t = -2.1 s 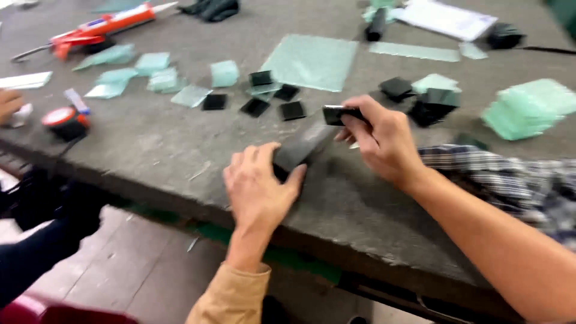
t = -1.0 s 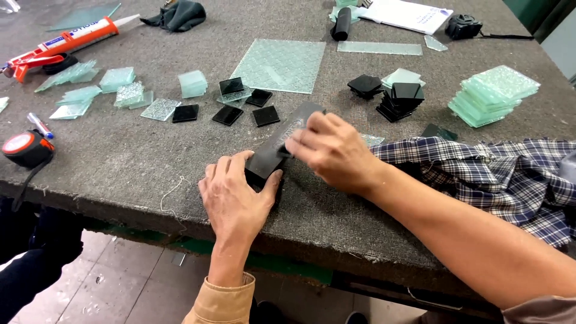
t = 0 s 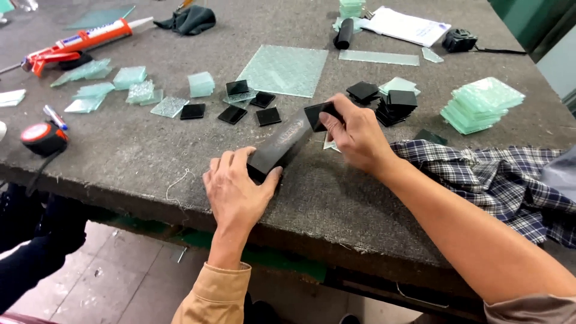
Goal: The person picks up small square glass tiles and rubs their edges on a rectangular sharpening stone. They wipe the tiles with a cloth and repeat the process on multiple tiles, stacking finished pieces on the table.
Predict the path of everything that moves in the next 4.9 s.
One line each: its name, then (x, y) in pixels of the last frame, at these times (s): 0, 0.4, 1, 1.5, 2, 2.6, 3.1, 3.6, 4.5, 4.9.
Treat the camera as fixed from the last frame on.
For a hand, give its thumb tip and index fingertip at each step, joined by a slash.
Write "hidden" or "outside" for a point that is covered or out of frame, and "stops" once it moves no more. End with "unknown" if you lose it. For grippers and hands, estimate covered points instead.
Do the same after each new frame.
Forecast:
rectangular grey sharpening stone: (283, 144) (282, 150) (285, 140) (291, 141) (285, 142) (284, 144) (279, 149) (285, 142) (285, 139) (216, 138)
black square glass tile: (320, 116) (303, 126) (320, 113) (334, 100) (295, 141) (303, 131) (311, 121) (303, 127) (371, 72) (412, 79)
left hand: (277, 173)/(252, 151) (281, 175)/(256, 154) (279, 170)/(253, 154) (279, 170)/(254, 153) (279, 172)/(254, 157) (279, 171)/(254, 151) (279, 170)/(253, 153) (278, 172)/(253, 153) (275, 167)/(254, 148) (189, 161)/(185, 133)
right hand: (319, 116)/(320, 120) (322, 132)/(312, 127) (321, 140)/(292, 138) (333, 109)/(332, 99) (318, 140)/(296, 135) (315, 137)/(301, 138) (312, 122)/(316, 117) (316, 136)/(301, 137) (374, 72)/(377, 63) (418, 73)/(417, 59)

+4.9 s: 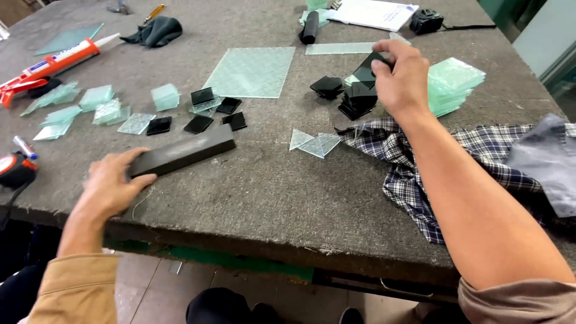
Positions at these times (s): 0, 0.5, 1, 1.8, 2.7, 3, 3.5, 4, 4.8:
plaid cloth: (495, 171) (495, 171) (457, 181) (511, 168) (500, 178) (506, 176) (497, 173) (441, 178) (480, 175)
black square glass tile: (370, 69) (364, 89) stops
black square glass tile: (234, 121) (234, 121) (234, 120) (358, 90) (372, 114) (371, 113) (364, 107) (366, 116) (341, 80)
left hand: (155, 178)/(149, 150) (222, 82)/(218, 68) (244, 123)/(228, 117) (349, 77)/(358, 76) (364, 103)/(375, 102) (365, 100)/(376, 103) (353, 98)/(365, 94) (365, 103)/(373, 113) (337, 62)/(339, 74)
right hand: (375, 62)/(372, 48) (365, 77)/(374, 60) (370, 155)/(371, 137) (383, 110)/(393, 78) (388, 101)/(383, 94) (387, 99)/(381, 91) (413, 88)/(408, 82) (376, 111)/(375, 89) (381, 117)/(376, 112)

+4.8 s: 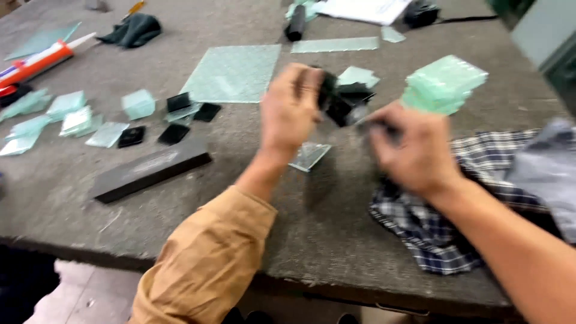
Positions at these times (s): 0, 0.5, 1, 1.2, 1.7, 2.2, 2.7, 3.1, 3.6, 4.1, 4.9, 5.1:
plaid cloth: (481, 193) (494, 186) (476, 184) (466, 184) (500, 181) (452, 184) (448, 182) (478, 177) (481, 178) stops
black square glass tile: (322, 88) (346, 79) (347, 90) stops
clear triangular glass piece: (316, 153) (316, 153) (316, 153) (316, 153) (330, 131) (333, 132) (326, 132) (319, 132) (330, 130) (330, 127) (278, 110) (271, 122)
left hand: (317, 67)/(321, 79) (347, 75)/(346, 61) (278, 144)/(279, 124) (319, 164)/(308, 138) (320, 132)/(324, 123) (332, 130)/(341, 131) (343, 145)/(335, 143) (323, 122)/(320, 121) (345, 135)/(342, 125) (337, 129)/(333, 126) (272, 106)/(275, 103) (268, 115)/(266, 101)
right hand: (370, 127)/(365, 122) (337, 187)/(332, 179) (340, 197)/(332, 184) (340, 202)/(337, 189) (339, 170)/(341, 161) (345, 142)/(357, 145) (343, 144)/(349, 143) (361, 103)/(357, 131) (356, 112)/(346, 126) (356, 114)/(355, 119) (345, 220)/(326, 207) (346, 212)/(317, 195)

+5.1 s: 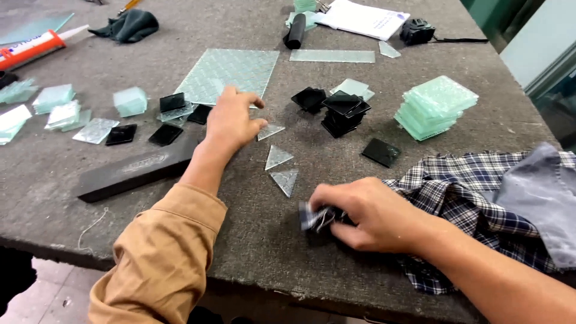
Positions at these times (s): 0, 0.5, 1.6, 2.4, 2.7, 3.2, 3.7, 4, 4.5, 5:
plaid cloth: (472, 202) (460, 210) (476, 210) (477, 206) (477, 207) (474, 207) (472, 208) (475, 208) (483, 213) (488, 215)
clear triangular glass piece: (277, 157) (279, 160) (315, 123) (316, 132) (314, 133) (263, 123) (262, 130) stops
clear triangular glass piece: (285, 181) (285, 181) (285, 181) (285, 181) (285, 181) (285, 181) (288, 180) (297, 171) (319, 152) (315, 152)
left hand: (264, 123)/(262, 109) (281, 161)/(281, 145) (304, 120)/(312, 115) (315, 136)/(323, 119) (315, 135)/(329, 126) (270, 125)/(273, 113) (288, 198)/(289, 170) (297, 166)/(295, 156) (326, 151)/(317, 151) (313, 141)/(309, 139)
right hand: (338, 227)/(309, 208) (346, 175)/(331, 163) (360, 134)/(345, 113) (343, 156)/(320, 136) (338, 159)/(316, 136) (335, 160)/(327, 160) (335, 173)/(331, 164) (340, 170)/(332, 161) (341, 161)/(329, 145) (338, 165)/(319, 153)

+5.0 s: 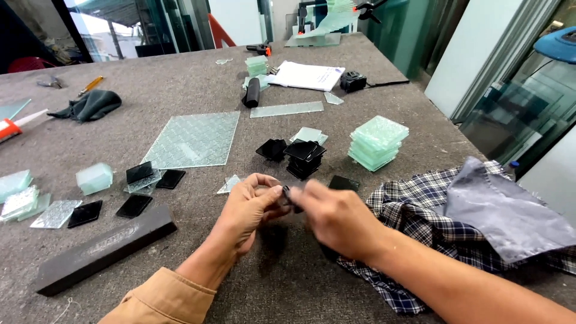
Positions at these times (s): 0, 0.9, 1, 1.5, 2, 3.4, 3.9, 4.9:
plaid cloth: (441, 225) (436, 222) (438, 223) (432, 220) (412, 215) (435, 226) (334, 219) (436, 225)
black square glass tile: (133, 206) (133, 206) (133, 206) (133, 206) (133, 206) (277, 198) (294, 206) (283, 203)
clear triangular glass piece: (284, 195) (284, 192) (282, 189) (224, 164) (234, 183) stops
left hand: (281, 186)/(278, 185) (274, 171)/(301, 181) (272, 174)/(305, 181) (210, 144)/(232, 145) (232, 168)/(206, 143) (274, 195)/(278, 187) (297, 207)/(300, 194) (284, 194)/(279, 188)
right hand: (308, 204)/(288, 196) (298, 200)/(288, 182) (293, 207)/(286, 193) (293, 222)/(282, 209) (296, 226)/(283, 213) (300, 204)/(289, 190) (307, 196)/(303, 191) (298, 210)/(283, 201)

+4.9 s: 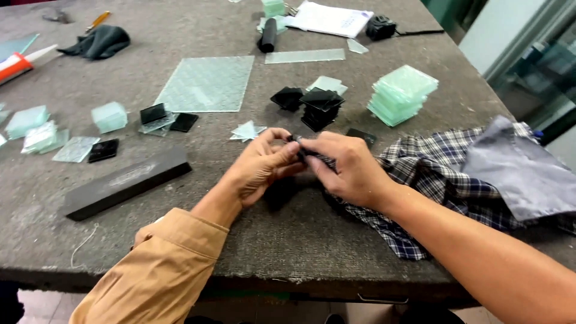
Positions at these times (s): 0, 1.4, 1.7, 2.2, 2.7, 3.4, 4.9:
plaid cloth: (450, 180) (440, 178) (442, 179) (453, 177) (445, 176) (416, 175) (451, 174)
black square glass tile: (297, 148) (293, 148) (299, 161) (292, 120) (286, 85) (287, 94) (287, 94)
black square glass tile: (153, 113) (153, 113) (153, 113) (153, 113) (153, 113) (153, 113) (298, 128)
left hand: (298, 141)/(292, 137) (288, 133)/(306, 143) (294, 132)/(317, 150) (275, 112)/(283, 107) (290, 101)/(297, 71) (151, 113)/(138, 90) (287, 118)/(312, 114)
right hand: (311, 158)/(296, 148) (304, 154)/(294, 147) (306, 154)/(305, 145) (309, 204)/(303, 199) (315, 210)/(306, 202) (309, 203)/(304, 197) (320, 141)/(311, 121)

